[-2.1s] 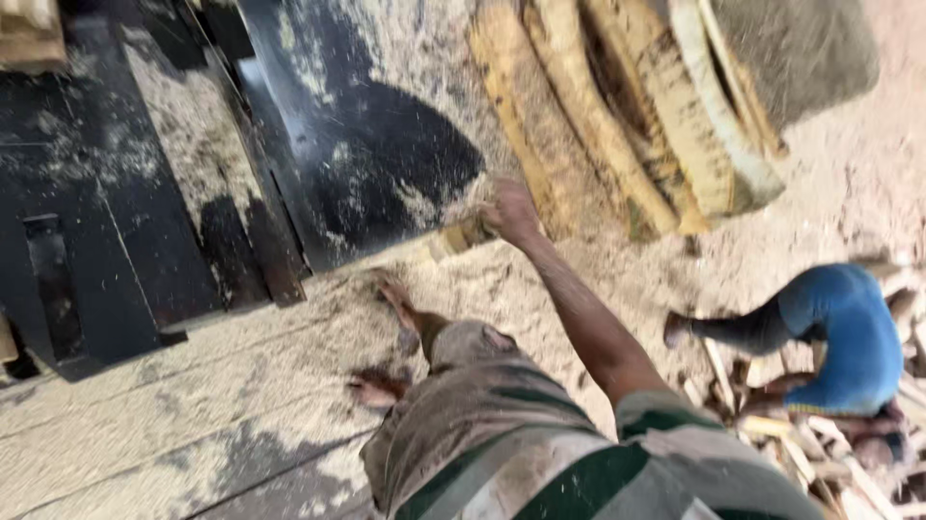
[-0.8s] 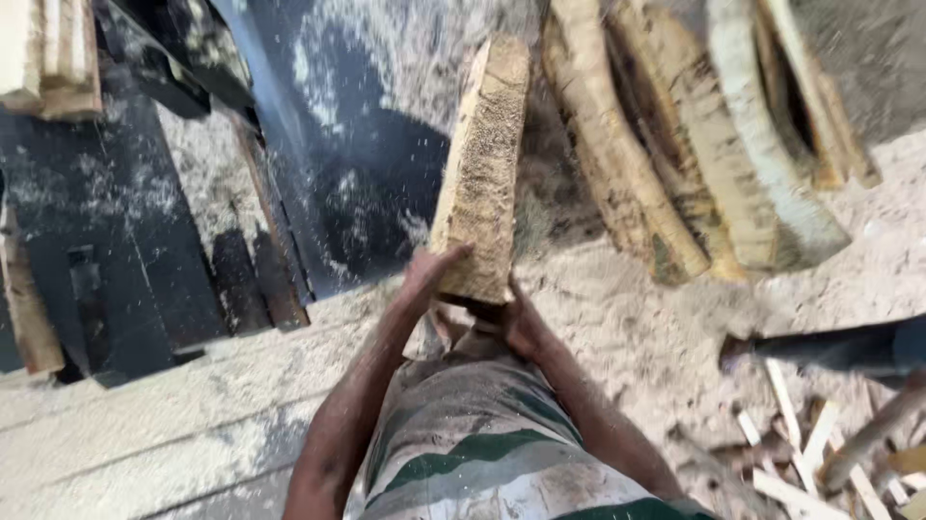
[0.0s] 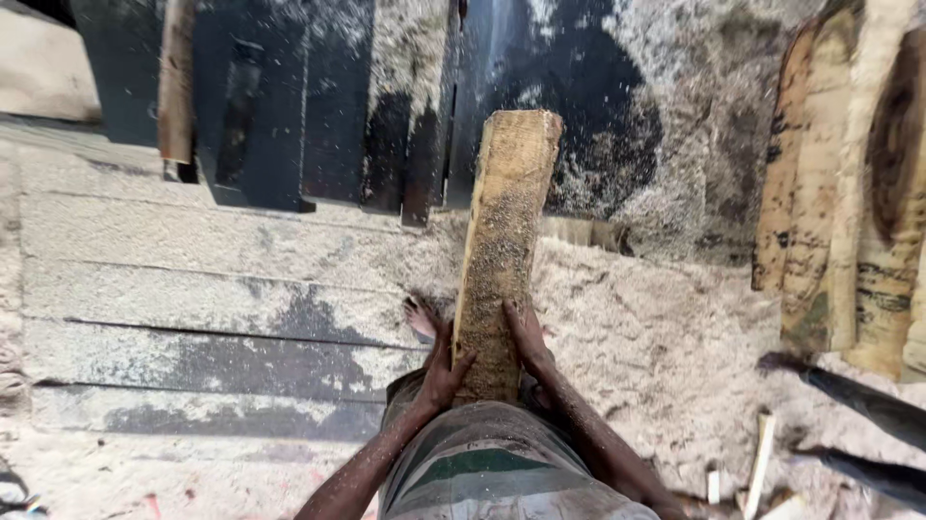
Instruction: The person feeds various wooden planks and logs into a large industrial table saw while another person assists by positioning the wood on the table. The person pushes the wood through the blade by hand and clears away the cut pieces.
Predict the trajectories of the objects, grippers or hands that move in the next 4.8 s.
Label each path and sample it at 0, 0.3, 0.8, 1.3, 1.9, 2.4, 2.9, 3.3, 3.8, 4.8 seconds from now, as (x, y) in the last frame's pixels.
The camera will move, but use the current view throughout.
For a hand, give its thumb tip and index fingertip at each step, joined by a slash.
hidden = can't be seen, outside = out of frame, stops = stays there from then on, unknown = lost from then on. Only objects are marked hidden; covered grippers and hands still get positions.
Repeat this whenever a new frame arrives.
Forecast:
rough-sawn yellowish wood block: (503, 248) (495, 186) (488, 131) (487, 89) (485, 63) (486, 24) outside outside outside (569, 58)
left hand: (476, 353)/(448, 314) (468, 285)/(446, 259) (466, 231)/(446, 206) (475, 177)/(447, 149) (487, 190)/(457, 146) (465, 158)/(460, 127) (477, 70)/(469, 36) (457, 155)/(454, 123) (439, 243)/(425, 232) (447, 302)/(441, 276)
right hand: (509, 303)/(527, 292) (511, 236)/(530, 226) (508, 180)/(530, 158) (501, 107)/(529, 84) (483, 124)/(528, 93) (499, 81)/(546, 68) outside outside outside (517, 85)/(622, 46)

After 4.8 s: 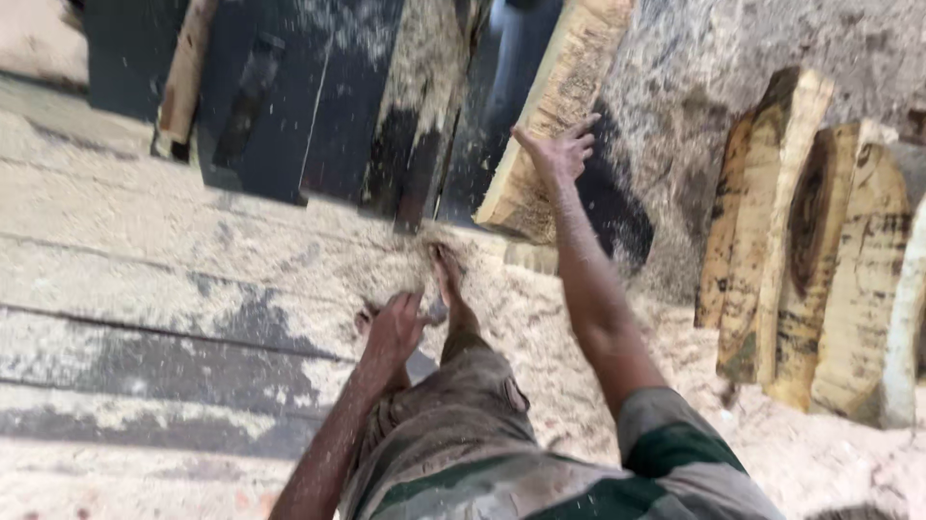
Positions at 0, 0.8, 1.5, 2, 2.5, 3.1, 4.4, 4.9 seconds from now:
rough-sawn yellowish wood block: (561, 108) (477, 144) (490, 71) (494, 34) (496, 20) outside (462, 185) (476, 122)
left hand: (422, 316)/(419, 290) (422, 297)/(424, 262) (438, 196)/(436, 158) (455, 148)/(450, 105) (451, 123)/(449, 89) (393, 351)/(382, 347) (408, 325)/(417, 286) (427, 214)/(439, 167)
right hand: (514, 124)/(605, 105) (426, 215)/(508, 171) (478, 100)/(539, 75) (513, 79)/(517, 88) outside/(543, 4) outside (420, 217)/(494, 182) (435, 98)/(512, 52)

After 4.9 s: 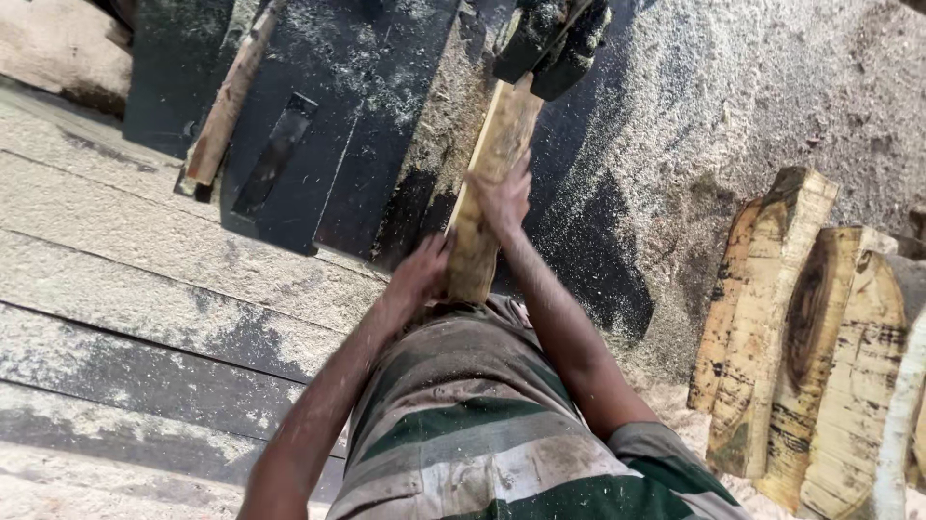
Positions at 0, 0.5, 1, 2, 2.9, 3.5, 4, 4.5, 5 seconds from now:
rough-sawn yellowish wood block: (492, 188) (497, 160) (514, 110) outside (500, 244) (482, 191) (491, 150) (498, 140) (509, 107)
left hand: (434, 268)/(452, 226) (442, 259)/(450, 224) (475, 176)/(482, 152) (391, 314)/(381, 298) (439, 387)/(427, 338) (434, 304)/(437, 283) (445, 255)/(447, 218) (466, 239)/(460, 203) (460, 177)/(461, 138)
right hand: (455, 164)/(533, 130) (508, 223)/(508, 208) (538, 130)/(539, 123) (491, 223)/(519, 183) (468, 271)/(530, 246) (443, 211)/(512, 179) (498, 160)/(502, 138) (513, 190)/(500, 184) (554, 78)/(544, 82)

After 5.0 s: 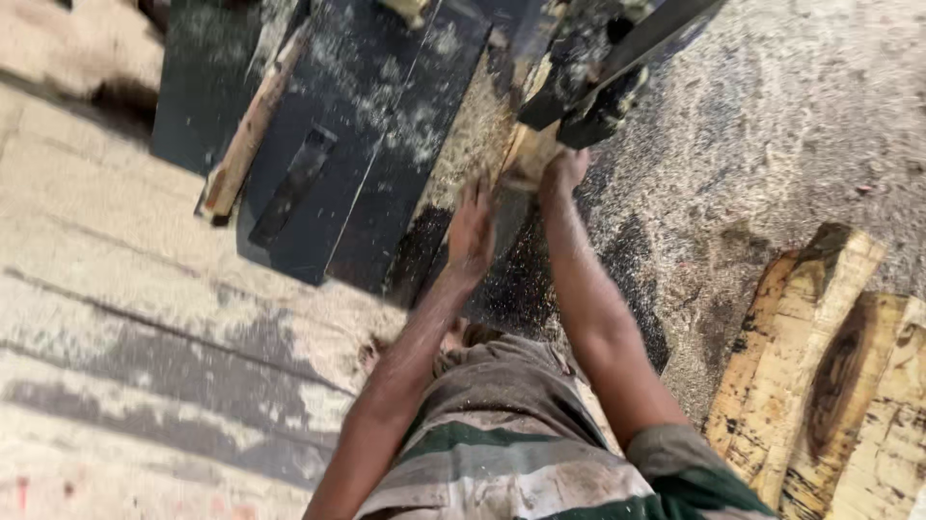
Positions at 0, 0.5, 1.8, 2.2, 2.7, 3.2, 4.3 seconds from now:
rough-sawn yellowish wood block: (537, 133) hidden (561, 249) (475, 292) (496, 213) (495, 218) (524, 135)
left hand: (479, 212)/(482, 177) (405, 346)/(396, 329) (462, 406)/(447, 361) (447, 415)/(435, 378) (476, 330)/(449, 311) (441, 333)/(445, 308) (409, 321)/(421, 289)
right hand: (585, 118)/(575, 117) (559, 170)/(592, 143) (530, 301)/(577, 295) (428, 332)/(491, 318) (461, 239)/(516, 219) (481, 299)/(478, 278) (523, 185)/(526, 175)

